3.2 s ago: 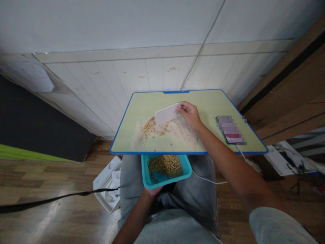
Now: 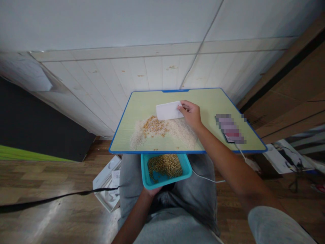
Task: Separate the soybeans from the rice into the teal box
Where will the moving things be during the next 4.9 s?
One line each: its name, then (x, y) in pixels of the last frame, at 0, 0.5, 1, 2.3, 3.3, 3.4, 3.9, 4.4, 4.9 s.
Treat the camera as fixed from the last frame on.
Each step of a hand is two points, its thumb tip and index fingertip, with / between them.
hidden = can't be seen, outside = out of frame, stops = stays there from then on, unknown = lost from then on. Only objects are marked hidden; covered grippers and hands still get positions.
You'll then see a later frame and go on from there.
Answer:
white plastic card: (170, 110) (172, 107) (170, 110) (165, 115) (167, 116) (168, 116) (167, 118) (166, 120) (166, 122)
right hand: (175, 106)/(175, 106) (178, 103)/(178, 103) (175, 106)/(175, 106) (170, 115)/(170, 110) (171, 112)/(173, 111) (171, 112)/(173, 111) (170, 114)/(172, 113) (170, 116)/(171, 114) (169, 117)/(171, 115)

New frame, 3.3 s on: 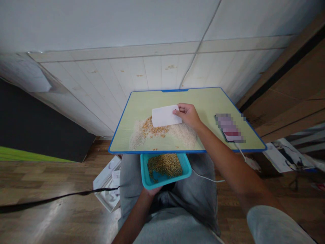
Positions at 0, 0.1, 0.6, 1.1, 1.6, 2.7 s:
white plastic card: (167, 116) (167, 115) (167, 118) (166, 120) (165, 122) (165, 123)
right hand: (170, 112)/(172, 111) (170, 112)/(172, 111) (170, 114)/(171, 113) (169, 115)/(170, 114) (168, 117)/(170, 115) (168, 119)/(169, 117)

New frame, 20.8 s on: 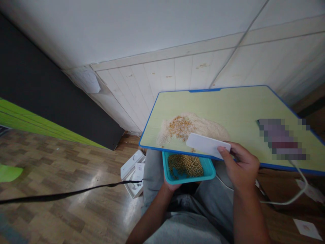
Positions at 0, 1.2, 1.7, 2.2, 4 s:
white plastic card: (208, 146) (176, 145) (196, 136) (196, 138) (189, 133)
teal plastic box: (187, 167) hidden (179, 164) (185, 167) (184, 167)
right hand: (217, 147)/(217, 146) (183, 144)/(178, 145) (206, 139)/(205, 138) (204, 141)/(203, 139) (198, 132)/(196, 131)

